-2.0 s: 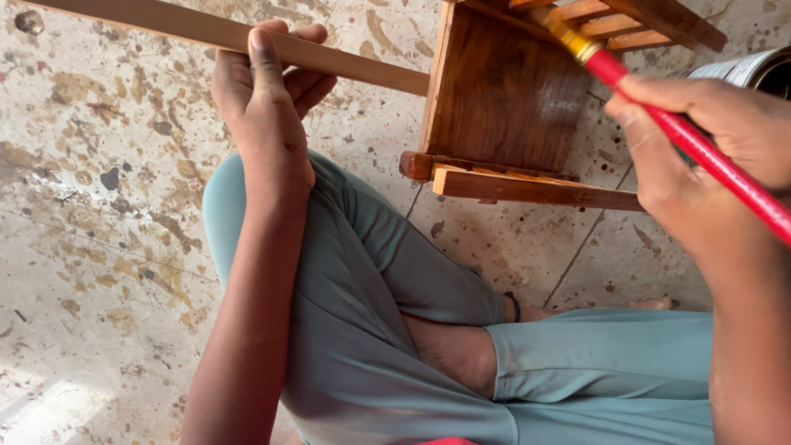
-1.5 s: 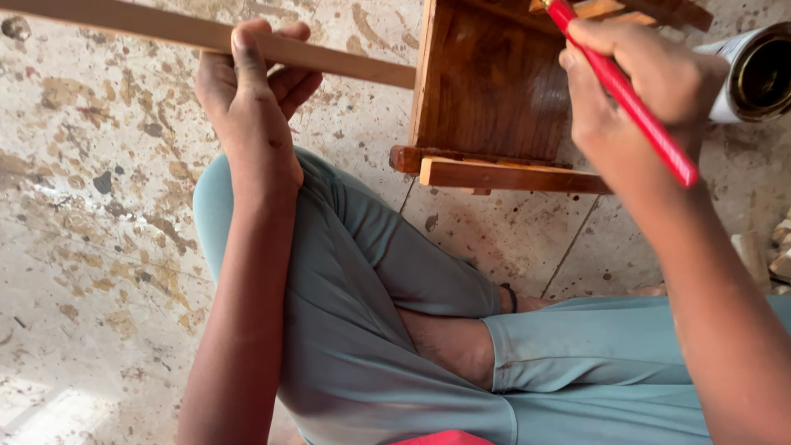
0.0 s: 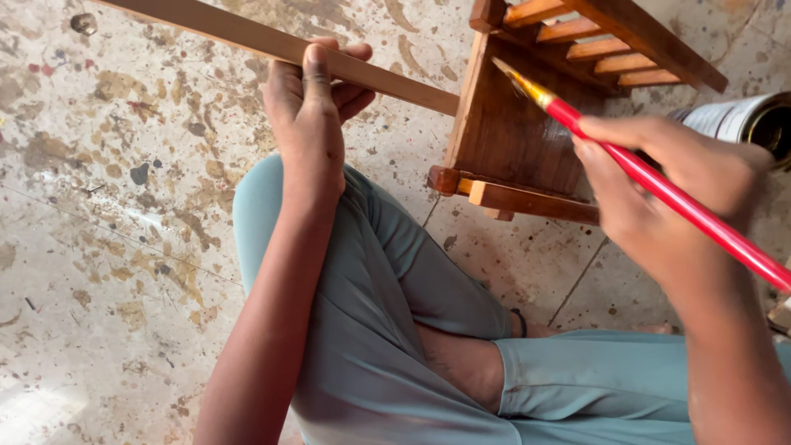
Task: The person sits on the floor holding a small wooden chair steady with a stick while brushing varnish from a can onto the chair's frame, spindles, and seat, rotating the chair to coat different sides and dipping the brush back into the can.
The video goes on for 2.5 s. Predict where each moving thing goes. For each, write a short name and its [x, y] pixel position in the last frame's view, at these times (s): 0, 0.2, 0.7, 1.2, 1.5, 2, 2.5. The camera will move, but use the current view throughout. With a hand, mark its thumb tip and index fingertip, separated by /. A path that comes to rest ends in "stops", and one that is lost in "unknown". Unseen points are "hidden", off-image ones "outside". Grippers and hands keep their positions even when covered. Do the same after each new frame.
small wooden chair-like frame with spindles and attached stick: [531, 124] [522, 118] [533, 127] [518, 117] [499, 120] [477, 121] [468, 120]
red-handled paintbrush: [643, 173] [598, 136] [653, 163] [733, 197] [735, 187] [755, 196] [704, 188]
left hand: [310, 48]/[328, 45] [313, 46]/[331, 43] [315, 46]/[332, 43] [270, 40]/[293, 40] [249, 42]/[271, 44] [226, 48]/[248, 48] [218, 41]/[236, 40]
right hand: [585, 127]/[588, 116] [555, 102]/[559, 85] [587, 128]/[591, 108] [708, 171]/[702, 154] [694, 140]/[682, 122] [721, 158]/[710, 136] [692, 160]/[685, 139]

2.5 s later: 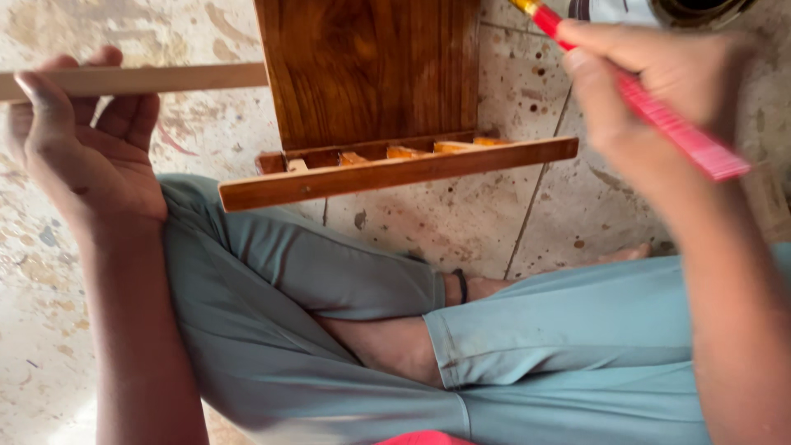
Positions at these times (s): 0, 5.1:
small wooden chair-like frame with spindles and attached stick: [373, 64] [401, 79]
red-handled paintbrush: [618, 77] [504, 299]
left hand: [28, 87]/[66, 73] [83, 65]/[55, 34]
right hand: [591, 43]/[580, 15] [494, 277]/[495, 253]

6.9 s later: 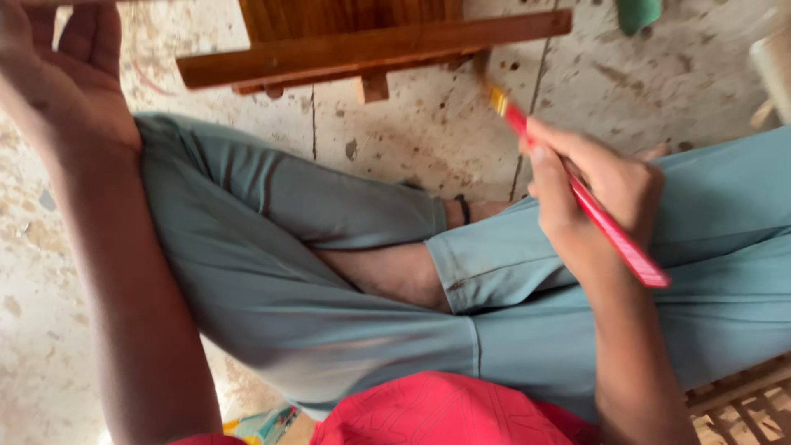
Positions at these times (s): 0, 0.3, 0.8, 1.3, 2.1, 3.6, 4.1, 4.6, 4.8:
small wooden chair-like frame with spindles and attached stick: [355, 20] [351, 21] outside outside outside outside outside outside outside
red-handled paintbrush: [569, 176] [564, 156] [606, 167] [698, 206] [774, 118] outside outside outside outside
left hand: [7, 21]/outside outside outside outside unknown
right hand: [545, 134]/[537, 103] [558, 131]/[551, 101] [565, 131]/[553, 102] [786, 224]/[732, 207] outside outside outside outside outside

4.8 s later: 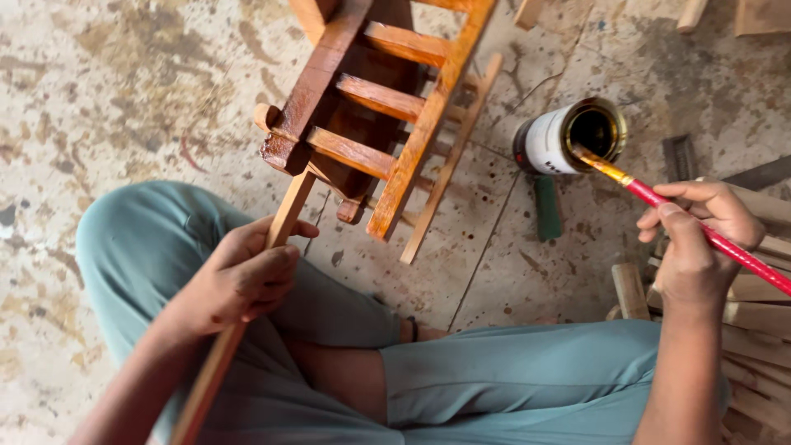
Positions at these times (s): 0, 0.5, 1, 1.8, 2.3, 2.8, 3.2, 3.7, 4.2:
small wooden chair-like frame with spindles and attached stick: [377, 93] [343, 107] [360, 130] [368, 129] [381, 119] [407, 113] [430, 112] [431, 114] [432, 120]
red-handled paintbrush: [686, 222] [681, 223] [733, 213] [677, 235] [709, 222] [659, 241] [610, 274] [500, 261] [511, 252]
left hand: [294, 251]/[314, 238] [236, 192]/[246, 215] [235, 218]/[204, 225] [242, 201]/[211, 205] [249, 195]/[217, 196] [266, 189]/[233, 189] [289, 179]/[258, 173] [301, 180]/[283, 179] [307, 182]/[291, 181]
right hand: [669, 208]/[661, 203] [664, 206]/[658, 204] [739, 225]/[731, 207] [656, 201]/[648, 191] [687, 196]/[684, 182] [626, 227]/[626, 206] [612, 260]/[597, 233] [461, 244]/[450, 228] [474, 237]/[461, 221]

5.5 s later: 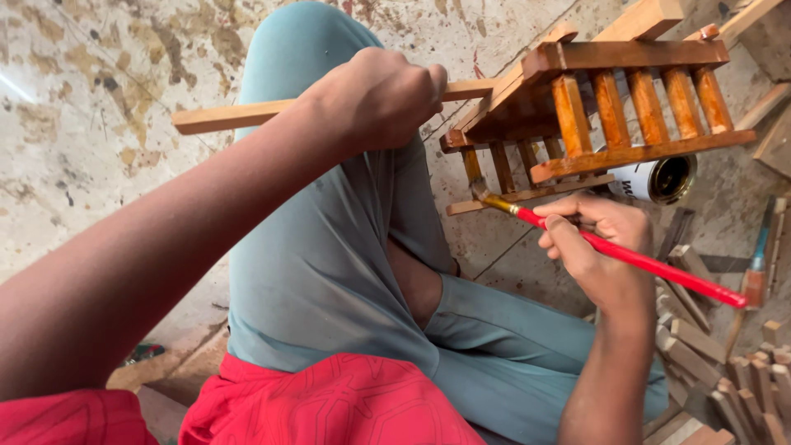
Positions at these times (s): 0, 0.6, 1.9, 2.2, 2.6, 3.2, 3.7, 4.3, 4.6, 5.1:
small wooden chair-like frame with spindles and attached stick: [581, 109] [582, 114] [551, 128] [547, 130] [542, 131] [547, 128] [491, 84] [457, 89] [475, 92] [477, 93]
red-handled paintbrush: [606, 247] [575, 289] [606, 267] [661, 236] [611, 257] [629, 282] [710, 273] [716, 253] [710, 256] [718, 265]
left hand: [432, 105]/[416, 90] [424, 99]/[405, 88] [400, 99]/[381, 84] [402, 98]/[381, 84] [406, 99]/[385, 81] [394, 102]/[372, 88] [358, 83]/[335, 73] [316, 73]/[274, 74] [346, 70]/[314, 63] [348, 74]/[329, 59]
right hand: [565, 221]/[550, 213] [547, 254]/[535, 239] [562, 245]/[550, 231] [619, 230]/[612, 215] [570, 242]/[559, 233] [594, 253]/[585, 239] [691, 247]/[699, 234] [726, 277]/[723, 262] [714, 271]/[718, 257] [717, 267]/[726, 256]

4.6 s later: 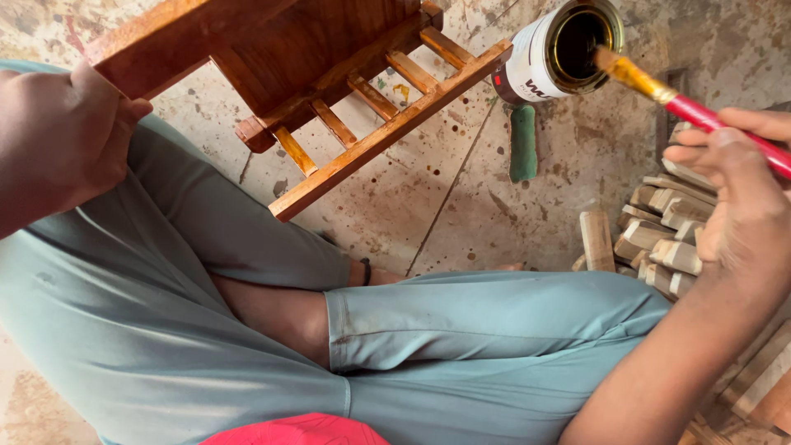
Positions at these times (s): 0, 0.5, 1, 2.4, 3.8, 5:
small wooden chair-like frame with spindles and attached stick: [321, 56] [322, 56] [322, 56] [392, 68] [387, 69] [374, 82]
red-handled paintbrush: [717, 125] [722, 137] [726, 138] [493, 171] [496, 156] [602, 113]
left hand: [141, 106]/[92, 118] [145, 110]/[108, 106] [138, 97]/[106, 105] [190, 116]/[137, 109] [195, 114]/[146, 102] [170, 124]/[117, 107]
right hand: [728, 145]/[730, 123] [722, 141]/[731, 120] [707, 143]/[718, 116] [482, 172]/[467, 176] [485, 152]/[474, 155] [634, 121]/[628, 118]

